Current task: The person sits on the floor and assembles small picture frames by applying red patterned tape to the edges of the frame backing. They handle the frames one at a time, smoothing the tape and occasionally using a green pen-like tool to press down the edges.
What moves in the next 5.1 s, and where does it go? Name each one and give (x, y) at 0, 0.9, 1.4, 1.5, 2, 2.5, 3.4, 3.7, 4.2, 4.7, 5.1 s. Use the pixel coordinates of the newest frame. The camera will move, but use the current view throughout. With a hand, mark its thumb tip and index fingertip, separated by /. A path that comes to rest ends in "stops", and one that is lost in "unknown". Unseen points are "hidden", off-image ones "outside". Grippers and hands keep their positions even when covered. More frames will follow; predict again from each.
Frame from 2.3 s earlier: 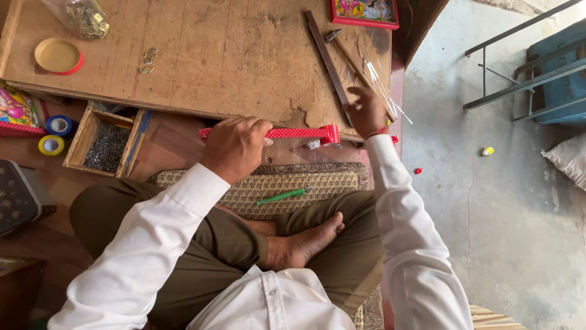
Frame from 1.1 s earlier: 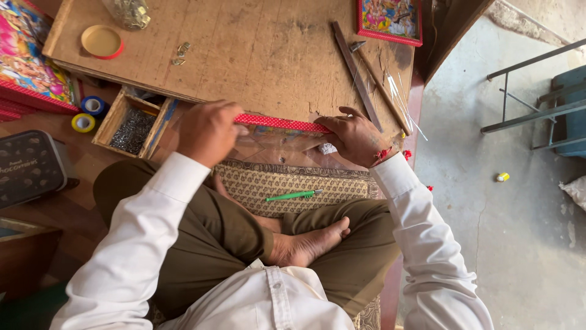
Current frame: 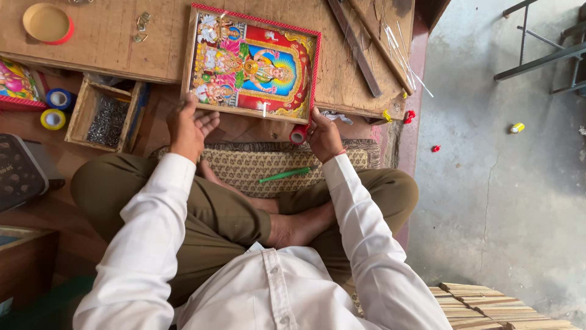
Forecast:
red patterned tape roll: (299, 136) (263, 131) (165, 111) (165, 114) (167, 108) hidden hidden hidden (186, 118) (192, 135) (293, 170)
left hand: (191, 95)/(199, 100) (272, 143)/(265, 137) (184, 119)/(167, 109) (183, 118)/(169, 99) (188, 109)/(181, 98) (187, 105)/(183, 102) (191, 107)/(185, 106) (198, 112)/(194, 111) (196, 109)/(196, 110) (206, 119)/(206, 119) (209, 93)/(181, 72)
right hand: (315, 103)/(304, 98) (309, 105)/(301, 103) (323, 103)/(310, 107) (327, 114)/(323, 107) (311, 126)/(315, 119) (311, 123)/(315, 120) (318, 118)/(322, 114) (329, 100)/(335, 101) (198, 101)/(217, 99) (233, 106)/(236, 100) (279, 132)/(281, 123)

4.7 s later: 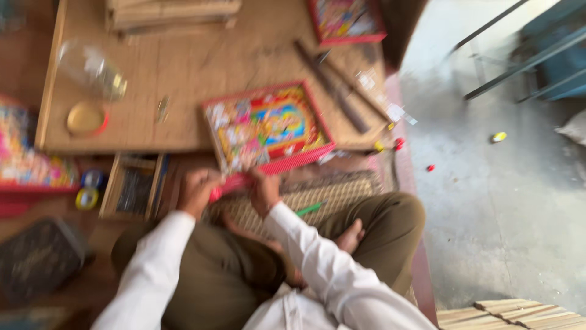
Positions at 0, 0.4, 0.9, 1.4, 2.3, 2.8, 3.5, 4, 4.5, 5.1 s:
red-edged goddess picture frame: (268, 128) (266, 119) (245, 166) (269, 165) (282, 168) (273, 167) (262, 163) (278, 169) (289, 168) (257, 175)
red patterned tape roll: (215, 192) (310, 207) hidden hidden hidden (335, 164) (334, 164) (333, 165) (337, 165) (331, 172)
left hand: (226, 176)/(225, 177) (229, 154)/(203, 141) (252, 172)/(250, 161) (283, 164)/(277, 158) (285, 155)/(276, 163) (274, 148)/(271, 138) (214, 153)/(212, 156) (217, 154)/(214, 157) (208, 144)/(209, 142) (319, 177)/(325, 165)
right hand: (248, 161)/(250, 155) (294, 176)/(293, 168) (299, 162)/(294, 158) (299, 166)/(289, 161) (312, 155)/(317, 153) (288, 180)/(284, 163) (290, 181)/(288, 164) (242, 173)/(233, 162) (243, 172)/(236, 160) (344, 161)/(335, 157)

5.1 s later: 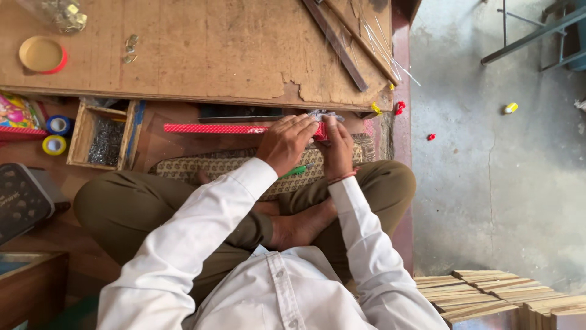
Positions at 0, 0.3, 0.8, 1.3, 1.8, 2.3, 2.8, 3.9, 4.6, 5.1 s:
red-edged goddess picture frame: (240, 129) (240, 127) (240, 121) (236, 121) (241, 53) (244, 67) (246, 68) (247, 77) (249, 80) (248, 82)
red patterned tape roll: (320, 131) (319, 129) (325, 121) (322, 125) (318, 130) (286, 140) (285, 137) (197, 133) hidden hidden
left hand: (305, 135)/(312, 123) (318, 133)/(315, 126) (303, 123)/(300, 121) (191, 119)/(181, 106) (211, 111)/(206, 108) (217, 117)/(218, 115) (283, 159)/(283, 141) (213, 134)/(200, 123) (210, 127)/(202, 122) (210, 125)/(202, 124)
right hand: (335, 120)/(327, 115) (333, 116)/(325, 112) (324, 118)/(332, 107) (293, 119)/(292, 101) (299, 73)/(298, 71) (290, 107)/(283, 109) (289, 103)/(282, 108) (301, 127)/(304, 110) (295, 124)/(298, 120) (296, 123)/(299, 121)

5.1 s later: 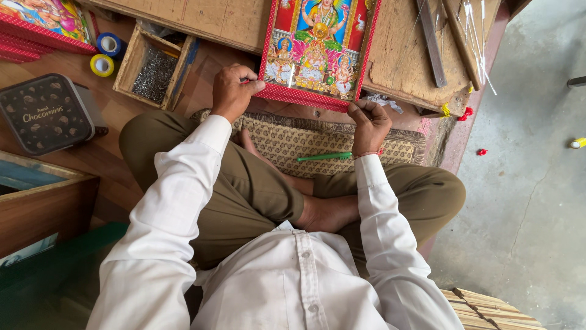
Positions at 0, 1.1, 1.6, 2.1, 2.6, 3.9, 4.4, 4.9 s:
red-edged goddess picture frame: (316, 46) (320, 34) (321, 27) (322, 26) (324, 33) (321, 23) (321, 22) (351, 41)
red patterned tape roll: hidden (262, 106) (260, 105) (260, 101) (265, 102) (216, 5) (206, 8) (206, 8)
long dark flat metal blade: (430, 36) (430, 36) outside (357, 34) (283, 117) (420, 1) (423, 5) (423, 5)
left hand: (263, 84)/(255, 80) (269, 93)/(271, 95) (271, 91)/(271, 94) (276, 89)/(276, 91) (274, 89)/(276, 89) (226, 12)/outside (281, 61)/(281, 73) (320, 83)/(324, 88)
right hand: (353, 104)/(357, 103) (291, 92)/(306, 89) (404, 48)/(426, 57) (345, 101)/(372, 61) (281, 137)/(296, 95) (414, 72)/(435, 52) (267, 87)/(285, 61) (312, 129)/(320, 107)

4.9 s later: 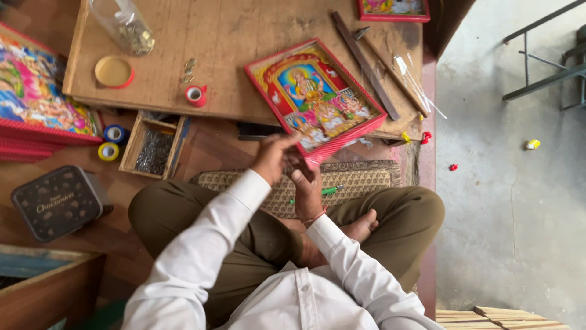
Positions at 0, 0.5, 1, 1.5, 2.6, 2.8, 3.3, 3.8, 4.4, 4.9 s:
red-edged goddess picture frame: (314, 99) (352, 105) (335, 100) (296, 136) (294, 140) (296, 140) (293, 141) (282, 140) stops
left hand: (296, 135)/(301, 138) (307, 116)/(288, 94) (284, 132)/(279, 121) (260, 132)/(251, 119) (250, 127)/(248, 136) (250, 129)/(249, 136) (251, 127)/(251, 136) (254, 127)/(254, 135) (254, 126)/(253, 134) (251, 125)/(249, 124)
right hand: (297, 173)/(300, 154) (383, 148)/(374, 138) (409, 138)/(399, 117) (339, 131)/(338, 128) (350, 127)/(348, 132) (351, 129)/(348, 136) (336, 131)/(351, 109) (297, 128)/(309, 133) (298, 128)/(298, 118) (298, 138)/(298, 128)

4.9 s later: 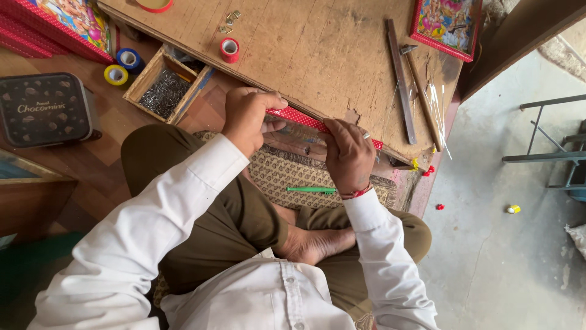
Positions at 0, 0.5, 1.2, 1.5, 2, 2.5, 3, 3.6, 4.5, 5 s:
red-edged goddess picture frame: (304, 123) (308, 127) (292, 122) (267, 114) (264, 107) (266, 113) (275, 110) (352, 91) (466, 9) outside
left hand: (281, 100)/(278, 99) (293, 98)/(289, 91) (268, 103)/(273, 88) (290, 94)/(288, 94) (292, 114)/(295, 105) (270, 90)/(278, 72) (220, 83)/(215, 69) (272, 116)/(269, 112) (285, 109)/(286, 109) (299, 124)/(297, 123)
right hand: (323, 130)/(327, 120) (322, 137)/(326, 125) (325, 127)/(331, 115) (286, 112)/(290, 103) (285, 110)/(294, 95) (299, 102)/(303, 85) (323, 107)/(323, 99) (429, 106)/(420, 97) (453, 51)/(459, 39) (441, 7)/(438, 7)

